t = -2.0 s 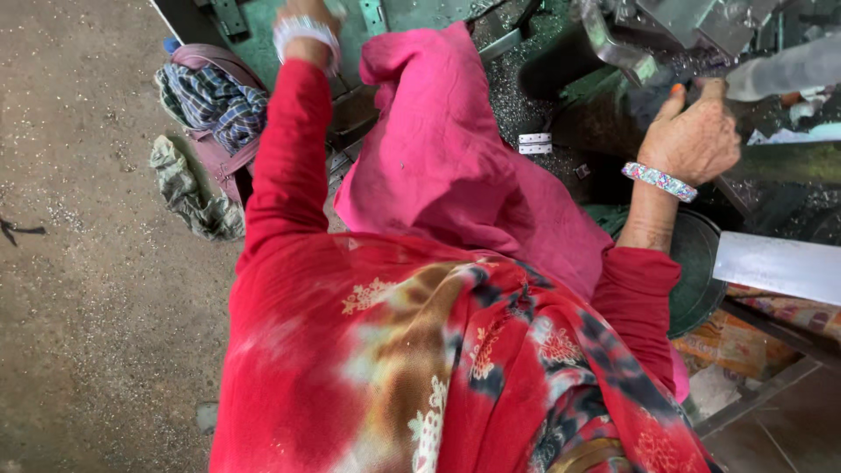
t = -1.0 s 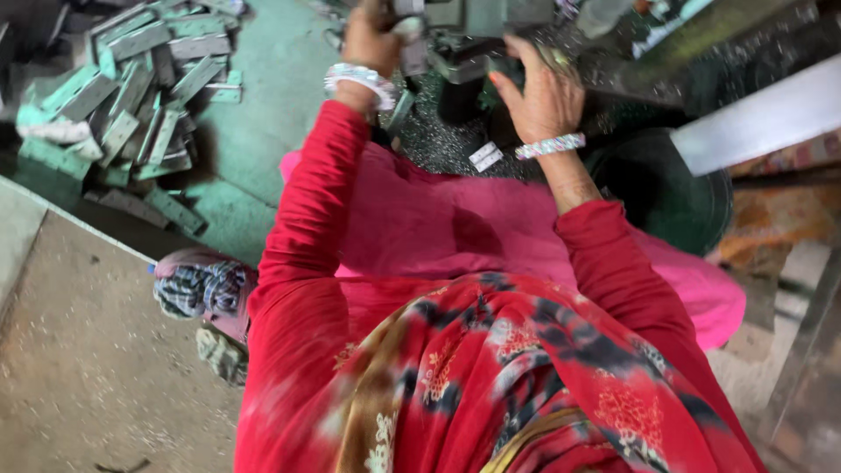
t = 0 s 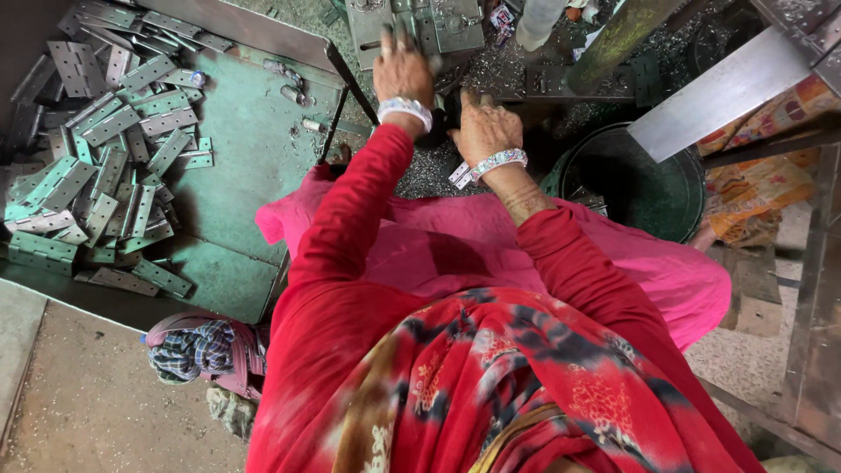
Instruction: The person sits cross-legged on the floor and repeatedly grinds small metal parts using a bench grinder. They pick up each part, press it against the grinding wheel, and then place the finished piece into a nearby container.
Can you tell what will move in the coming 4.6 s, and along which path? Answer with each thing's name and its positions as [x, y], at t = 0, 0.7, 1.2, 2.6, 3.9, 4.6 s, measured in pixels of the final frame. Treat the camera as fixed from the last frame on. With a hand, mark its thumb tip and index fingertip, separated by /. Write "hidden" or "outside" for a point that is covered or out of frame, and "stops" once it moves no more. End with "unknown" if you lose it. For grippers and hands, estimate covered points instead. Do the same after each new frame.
bent metal crank handle: [449, 100] [452, 114] [447, 121] [439, 126] hidden [440, 109]
left hand: [424, 57]/[413, 37] [419, 51]/[408, 40] [411, 57]/[405, 53] unknown
right hand: [453, 135]/[468, 89] [473, 155]/[481, 121] [465, 162]/[478, 136] [465, 167]/[481, 138] [463, 122]/[464, 120] [467, 128]/[469, 114]

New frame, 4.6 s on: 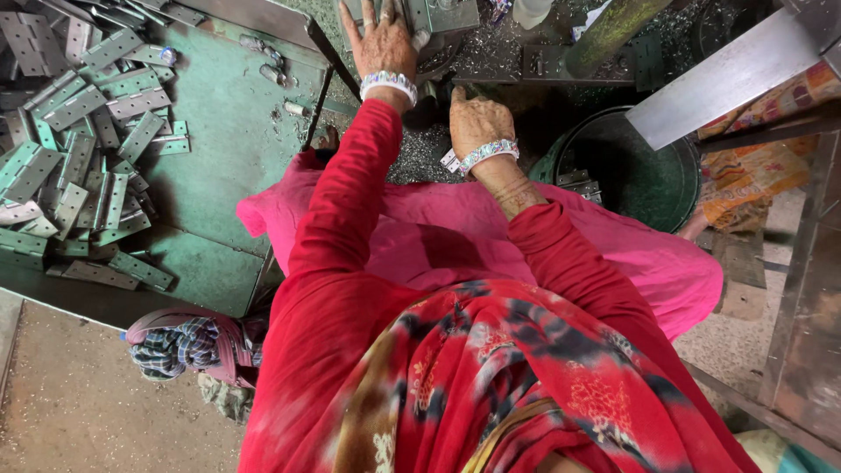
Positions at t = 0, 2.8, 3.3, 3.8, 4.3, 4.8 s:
steel butt hinge: [410, 13] hidden hidden [264, 159] stops
steel butt hinge: hidden hidden [280, 92] [471, 67] [451, 53] [427, 11]
bent metal crank handle: [438, 91] [389, 99] [406, 116] [424, 106] [443, 97] [461, 87]
right hand: [465, 112]/[467, 96] [441, 86]/[453, 75] [447, 133]/[460, 112] [477, 104]/[480, 71] [484, 100]/[493, 71] [479, 125]/[492, 102]

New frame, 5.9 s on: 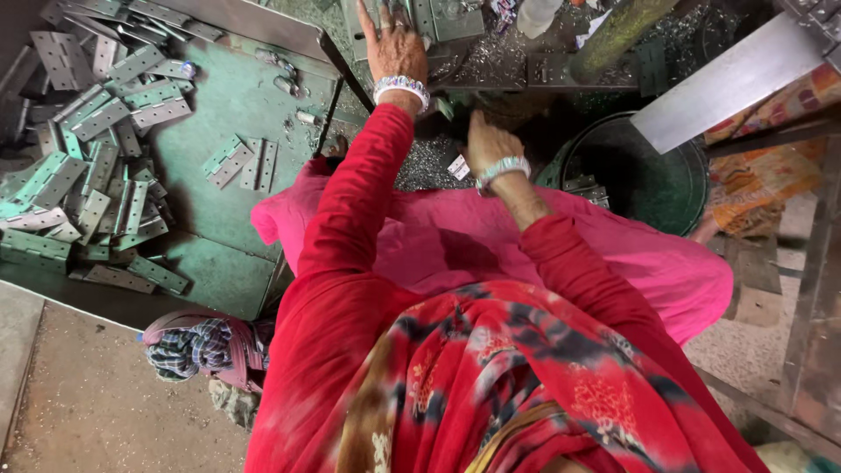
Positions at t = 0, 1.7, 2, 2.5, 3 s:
steel butt hinge: [411, 16] hidden outside hidden hidden
bent metal crank handle: [447, 108] [439, 105] [437, 90] [433, 98] [431, 85]
left hand: [414, 33]/[405, 16] [402, 14]/outside [412, 38]/[397, 4] [418, 1]/outside [408, 14]/outside
right hand: [463, 151]/[482, 122] [458, 153]/[484, 130] [467, 114]/[473, 106] [459, 101]/[461, 100] [463, 102]/[466, 94]

